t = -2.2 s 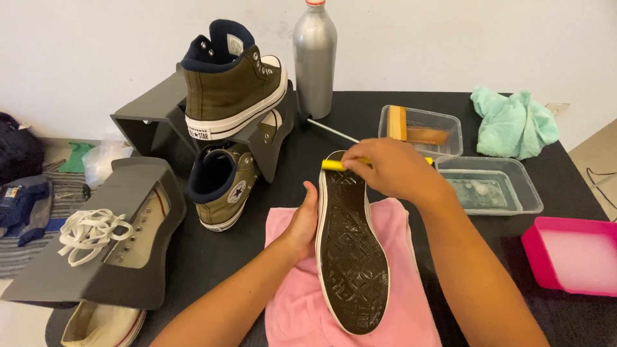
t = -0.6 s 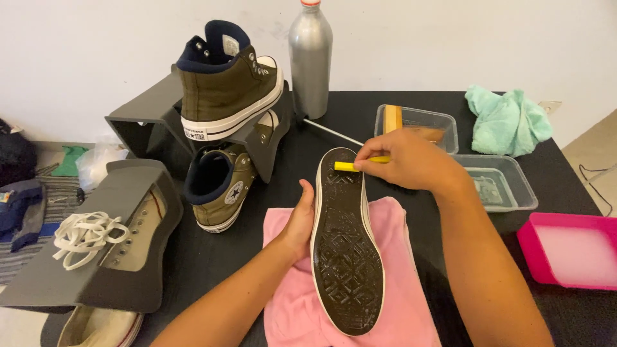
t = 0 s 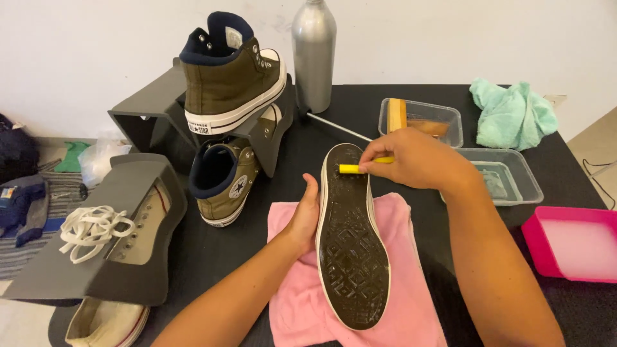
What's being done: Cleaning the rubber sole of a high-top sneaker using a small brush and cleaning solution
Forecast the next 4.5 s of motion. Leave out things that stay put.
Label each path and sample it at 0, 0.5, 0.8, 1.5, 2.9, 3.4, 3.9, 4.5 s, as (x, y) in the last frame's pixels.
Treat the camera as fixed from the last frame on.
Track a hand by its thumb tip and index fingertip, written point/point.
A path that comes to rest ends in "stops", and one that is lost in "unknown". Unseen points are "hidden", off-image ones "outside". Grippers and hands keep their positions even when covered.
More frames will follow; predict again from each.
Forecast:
high-top sneaker with dark rubber sole: (352, 236) (352, 236) (352, 236) (351, 236) (353, 233) (353, 235) (351, 233) (320, 200)
small yellow brush: (386, 160) (389, 195) (400, 201) (404, 189) (405, 236) (413, 241) (413, 238) (399, 235)
left hand: (306, 170)/(354, 185) (308, 166)/(357, 189) (307, 167)/(356, 189) (305, 168)/(355, 190) (306, 163)/(359, 195) (307, 173)/(360, 199) (303, 173)/(360, 195) (270, 155)/(313, 159)
right hand: (367, 169)/(363, 173) (367, 201)/(362, 201) (376, 202)/(368, 200) (379, 187)/(372, 185) (384, 250)/(390, 253) (397, 255)/(398, 261) (394, 252)/(394, 258) (379, 251)/(378, 253)

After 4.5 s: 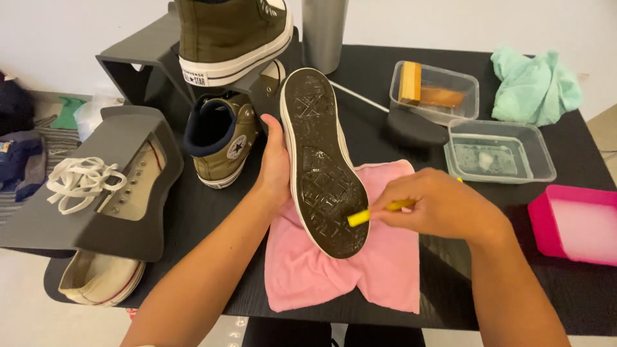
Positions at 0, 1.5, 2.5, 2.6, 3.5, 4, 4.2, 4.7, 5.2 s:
high-top sneaker with dark rubber sole: (321, 164) (333, 139) (364, 163) (366, 162) (350, 155) (324, 145) (320, 144) stops
small yellow brush: (402, 202) (421, 140) (457, 148) (464, 137) (436, 144) (402, 165) (395, 153) (405, 162) (399, 150)
left hand: (270, 111)/(316, 120) (308, 21)/(339, 44) (352, 52)/(390, 70) (352, 53)/(391, 70) (331, 45)/(368, 68) (280, 3)/(338, 56) outside/(323, 51) outside/(309, 49) outside/(312, 51)
right hand: (379, 218)/(378, 220) (371, 160)/(372, 155) (403, 158)/(401, 154) (406, 142)/(411, 138) (383, 157)/(380, 155) (359, 186)/(362, 181) (355, 170)/(355, 163) (370, 176)/(370, 183) (359, 165)/(354, 165)

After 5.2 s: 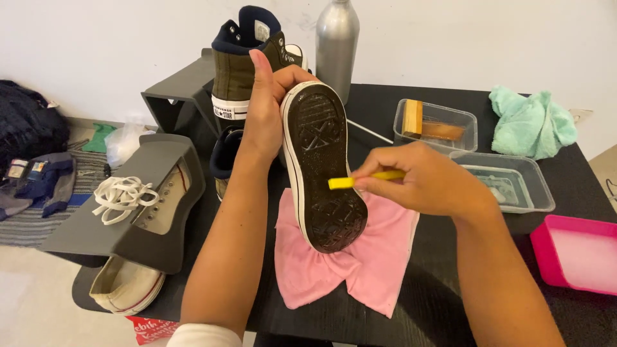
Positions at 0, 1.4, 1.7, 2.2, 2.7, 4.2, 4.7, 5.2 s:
high-top sneaker with dark rubber sole: (324, 168) (315, 158) (314, 157) (314, 157) (312, 158) (340, 163) (349, 169) (355, 173)
small yellow brush: (394, 175) (383, 206) (380, 206) (369, 203) (371, 202) (403, 168) (417, 166) (433, 161)
left hand: (253, 56)/(320, 94) (256, 56)/(318, 97) (256, 53)/(317, 95) (257, 53)/(316, 97) (256, 53)/(313, 99) (264, 84)/(356, 102) (275, 99)/(366, 105) (290, 104)/(369, 106)
right hand: (359, 188)/(355, 188) (353, 227)/(358, 230) (353, 230)/(356, 233) (336, 227)/(346, 229) (335, 224)/(353, 224) (361, 180)/(362, 171) (380, 175)/(379, 168) (393, 166)/(391, 162)

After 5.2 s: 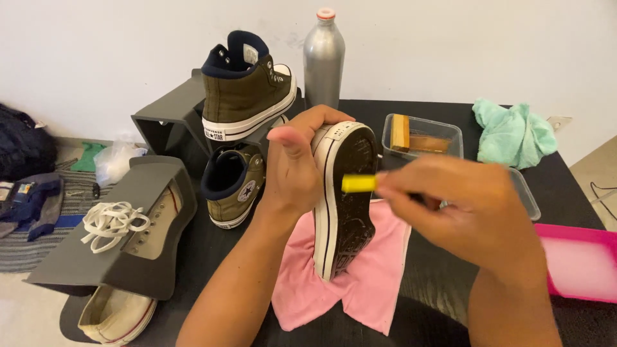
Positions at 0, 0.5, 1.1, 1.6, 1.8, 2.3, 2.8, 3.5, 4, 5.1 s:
high-top sneaker with dark rubber sole: (344, 200) (343, 202) (332, 195) (326, 195) (325, 192) (327, 192) (328, 195) (336, 201) (341, 205) (344, 204)
small yellow brush: (419, 185) (420, 175) (390, 203) (394, 192) (391, 192) (398, 202) (408, 188) (429, 187) (436, 179) (439, 176)
left hand: (278, 141)/(356, 132) (274, 139)/(358, 134) (249, 119)/(345, 127) (240, 113)/(337, 124) (239, 110)/(335, 123) (246, 109)/(337, 124) (247, 112)/(336, 128) (260, 124)/(352, 137) (268, 134)/(360, 142) (272, 131)/(364, 140)
right hand: (382, 191)/(380, 187) (388, 173)/(388, 172) (360, 211)/(352, 202) (361, 202)/(354, 193) (357, 204)/(350, 199) (367, 216)/(358, 211) (375, 203)/(365, 193) (399, 198)/(388, 193) (402, 193)/(398, 183) (404, 178)/(398, 172)

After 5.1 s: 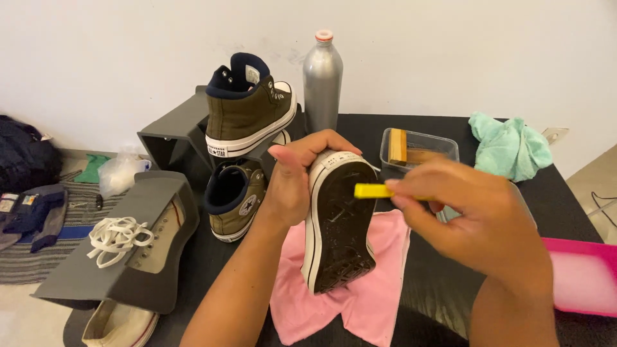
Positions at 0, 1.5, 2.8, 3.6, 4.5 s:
high-top sneaker with dark rubber sole: (340, 222) (329, 213) (335, 197) (317, 192) (335, 205)
small yellow brush: (429, 195) (410, 204) (416, 174) (368, 173) (382, 162)
left hand: (271, 156)/(359, 159) (265, 148)/(350, 161) (270, 134)/(355, 152) (252, 108)/(321, 123) (318, 141)/(348, 159)
right hand: (397, 197)/(391, 191) (387, 213)/(363, 201) (393, 190)/(377, 173) (343, 188)/(330, 174) (365, 161)/(358, 156)

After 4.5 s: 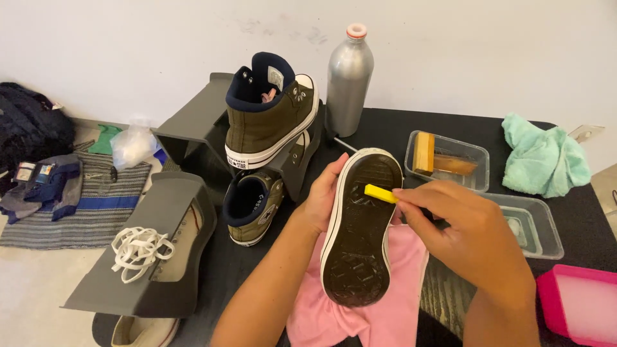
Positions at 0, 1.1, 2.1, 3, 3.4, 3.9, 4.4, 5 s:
high-top sneaker with dark rubber sole: (361, 227) (354, 196) (353, 185) (322, 158) (319, 158) (361, 172) (358, 207) (367, 209)
small yellow brush: (424, 208) (419, 207) (425, 219) (411, 196) (410, 213) (433, 238) (527, 228) (547, 242)
left hand: (346, 157)/(378, 179) (320, 142)/(375, 167) (314, 127)/(372, 147) (261, 160)/(319, 120) (254, 156)/(312, 116) (323, 143)/(346, 137) (318, 150)/(335, 174) (334, 143)/(352, 159)
right hand: (404, 204)/(397, 197) (388, 220)/(380, 208) (390, 221)/(379, 214) (393, 193)/(388, 181) (385, 211)/(375, 201) (401, 246)/(398, 247) (527, 234)/(513, 217) (544, 241)/(537, 233)

